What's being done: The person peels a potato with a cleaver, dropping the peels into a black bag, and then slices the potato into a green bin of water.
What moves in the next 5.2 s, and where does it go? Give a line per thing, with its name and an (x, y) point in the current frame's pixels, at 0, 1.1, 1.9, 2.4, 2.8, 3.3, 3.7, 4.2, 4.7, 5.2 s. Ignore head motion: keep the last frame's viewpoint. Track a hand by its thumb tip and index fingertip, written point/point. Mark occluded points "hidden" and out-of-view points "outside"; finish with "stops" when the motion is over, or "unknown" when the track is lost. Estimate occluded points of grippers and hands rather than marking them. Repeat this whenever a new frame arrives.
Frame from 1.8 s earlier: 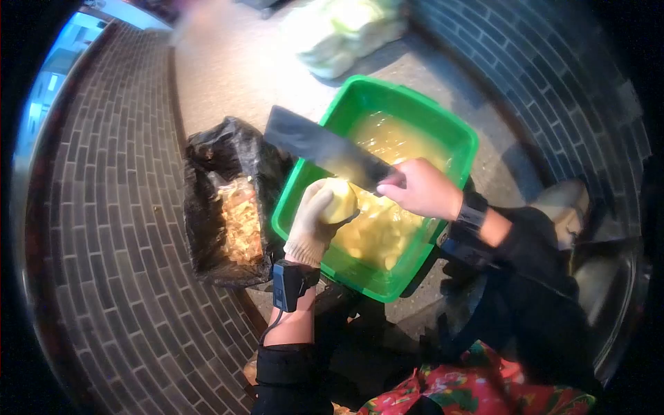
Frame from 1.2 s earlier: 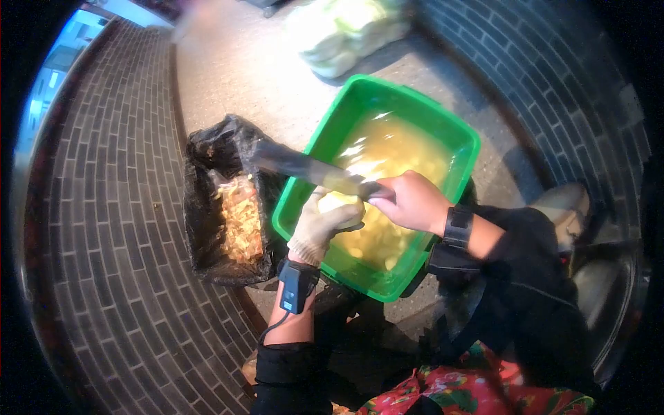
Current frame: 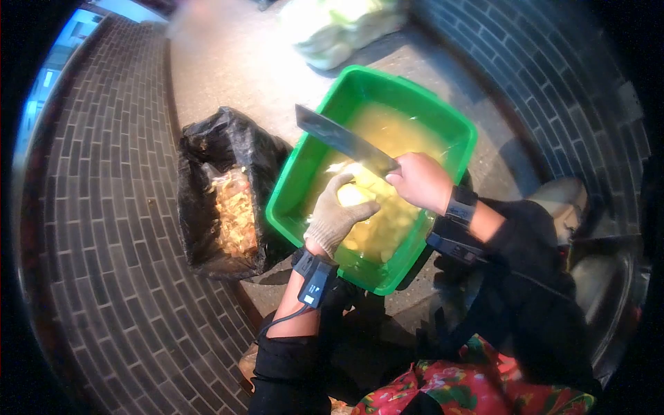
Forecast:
steel cleaver with wooden handle: (350, 143) (322, 166) (343, 126) (354, 114) (321, 159) (321, 148) (342, 135) (345, 137) (322, 165) (317, 173)
peeled potato: (354, 195) (332, 190) (344, 189) (344, 186) (331, 188) (344, 186) (352, 190) (344, 191) (333, 189) (340, 190)
left hand: (377, 206)/(355, 183) (352, 196)/(330, 173) (363, 189)/(334, 170) (347, 189)/(339, 173) (339, 187)/(332, 167) (339, 181)/(342, 166) (361, 193)/(349, 173) (335, 177)/(339, 171) (338, 186)/(338, 173) (360, 195)/(349, 179)
right hand: (391, 179)/(398, 178) (378, 188)/(382, 187) (370, 180)/(372, 179) (388, 161)/(394, 164) (381, 184)/(386, 184) (369, 183)/(367, 184) (381, 174)/(387, 176) (391, 171)/(397, 174) (383, 188)/(387, 189) (371, 193)/(372, 195)

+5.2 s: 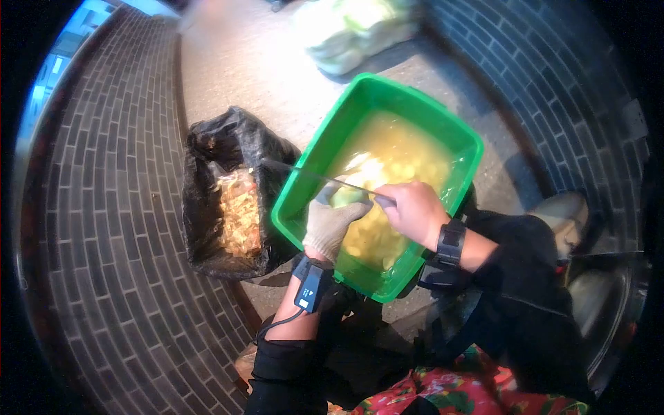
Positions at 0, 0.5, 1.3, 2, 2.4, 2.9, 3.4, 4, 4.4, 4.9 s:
steel cleaver with wooden handle: (327, 179) (354, 145) (334, 167) (330, 176) (351, 139) (366, 141) (352, 144) (332, 170) (344, 148) (361, 144)
peeled potato: (349, 197) (364, 200) (345, 194) (357, 200) (374, 187) (373, 194) (351, 185) (353, 194) (365, 192) (370, 198)
left hand: (369, 203)/(357, 187) (382, 210)/(366, 187) (364, 201)/(353, 177) (370, 211)/(367, 182) (391, 189)/(378, 171) (391, 201)/(374, 179) (368, 197)/(352, 167) (371, 201)/(359, 171) (387, 194)/(364, 168) (384, 201)/(372, 184)
right hand: (380, 202)/(380, 203) (398, 181)/(400, 183) (391, 192)/(395, 194) (387, 198)/(388, 198) (399, 180)/(400, 183) (409, 176)/(413, 178) (402, 178)/(406, 181) (386, 196)/(386, 197) (389, 185)/(392, 188) (406, 179)/(410, 183)

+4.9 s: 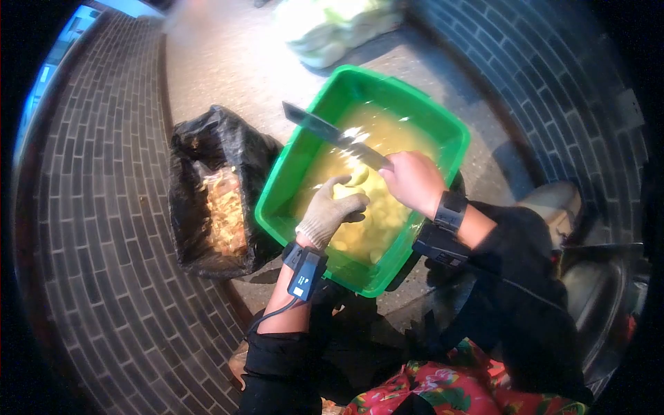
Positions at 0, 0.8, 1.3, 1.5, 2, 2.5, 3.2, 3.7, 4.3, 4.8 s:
steel cleaver with wooden handle: (337, 138) (306, 178) (321, 136) (336, 131) (340, 125) (307, 190) (305, 191) (330, 148) (322, 152) (312, 165)
peeled potato: (349, 193) (332, 187) (345, 186) (355, 192) (340, 192) (327, 185) (329, 187) (345, 193) (325, 180) (332, 188)
left hand: (363, 196)/(352, 178) (348, 199)/(336, 165) (354, 189)/(333, 161) (371, 199)/(349, 159) (359, 203)/(350, 187) (350, 199)/(334, 171) (340, 188)/(340, 182) (366, 202)/(356, 180) (340, 192)/(326, 164) (346, 187)/(338, 165)
right hand: (385, 173)/(389, 176) (372, 193)/(373, 194) (368, 178)/(370, 181) (378, 170)/(384, 173) (385, 166)/(392, 169) (377, 196)/(376, 196) (367, 198)/(364, 199) (380, 178)/(385, 179) (379, 181)/(381, 182) (363, 190)/(361, 191)

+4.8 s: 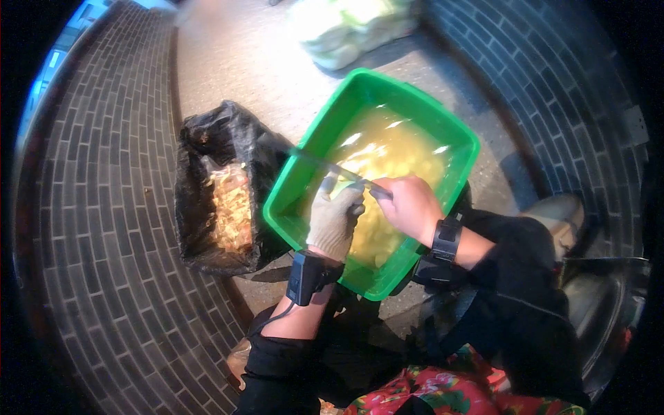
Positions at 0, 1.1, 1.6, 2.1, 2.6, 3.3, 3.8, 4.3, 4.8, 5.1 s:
steel cleaver with wooden handle: (327, 166) (334, 151) (322, 173) (368, 126) (363, 126) (344, 168) (369, 131) (420, 82) (422, 87) (414, 90)
peeled potato: (345, 190) (331, 182) (348, 189) (358, 187) (333, 190) (359, 211) (354, 194) hidden hidden hidden
left hand: (360, 190)/(353, 167) (340, 197)/(336, 165) (358, 205)/(355, 162) (356, 203)/(360, 163) (329, 189)/(331, 168) (354, 189)/(368, 178) (351, 178)/(354, 177) (336, 198)/(335, 201) (344, 210)/(339, 212) (356, 212)/(350, 212)
right hand: (377, 194)/(375, 194) (387, 186)/(392, 188) (373, 202)/(373, 200) (396, 178)/(393, 174) (394, 179)/(388, 173) (367, 223)/(366, 225) (404, 176)/(404, 169) (445, 132)/(441, 136) (451, 131)/(447, 137) (441, 136)/(440, 136)

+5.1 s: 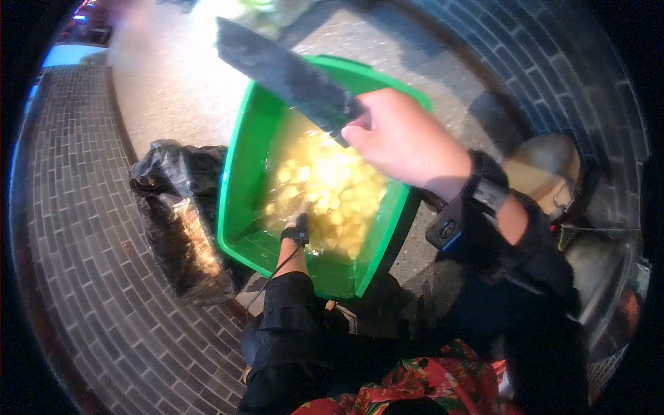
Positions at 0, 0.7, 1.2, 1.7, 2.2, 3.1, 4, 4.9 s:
steel cleaver with wooden handle: (295, 81) (289, 90) (291, 81) (307, 64) (314, 55) (267, 42) (227, 161) (209, 183)
large peeled potato: hidden hidden hidden hidden hidden (258, 175) (221, 237) (238, 254)
left hand: (315, 208)/(311, 207) (336, 218)/(332, 216) (336, 195)/(331, 191) (333, 149)/(314, 149) (366, 154)/(341, 141) (239, 178)/(245, 155) (193, 255)/(210, 210) (271, 273)/(209, 227)
right hand: (348, 132)/(352, 127) (346, 135)/(349, 135) (348, 131)/(354, 131) (358, 118)/(359, 109) (368, 114)/(369, 111) (330, 119)/(327, 108) (294, 202)/(305, 186) (280, 235)/(280, 224)

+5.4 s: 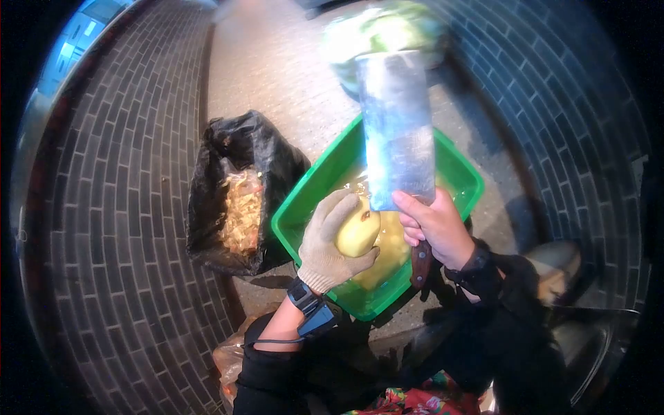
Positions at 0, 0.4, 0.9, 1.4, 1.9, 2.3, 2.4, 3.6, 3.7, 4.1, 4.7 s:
steel cleaver with wooden handle: (398, 145) (396, 150) (408, 174) (414, 179) (415, 182) (408, 193) (406, 192) (368, 176) (359, 187) (339, 209) (344, 213)
large peeled potato: (357, 228) (355, 230) (358, 222) (364, 223) (370, 225) (361, 211) (362, 212) (338, 232) (338, 234) (340, 241) (343, 253)
left hand: (371, 249)/(354, 197) (368, 248)/(353, 198) (375, 239)/(363, 199) (378, 243)/(373, 201) (379, 237)/(371, 195) (377, 228)/(371, 192) (380, 228)/(370, 191) (349, 228)/(337, 191) (338, 214)/(350, 198) (339, 214)/(354, 204) (340, 218)/(333, 191)
right hand: (395, 196)/(400, 204) (390, 199)/(392, 205) (390, 204)/(387, 209) (393, 211)/(394, 215) (398, 207)/(398, 213) (386, 213)/(395, 227) (383, 215)/(391, 229) (379, 225)/(381, 228) (379, 224)/(380, 231) (372, 231)/(369, 238) unknown

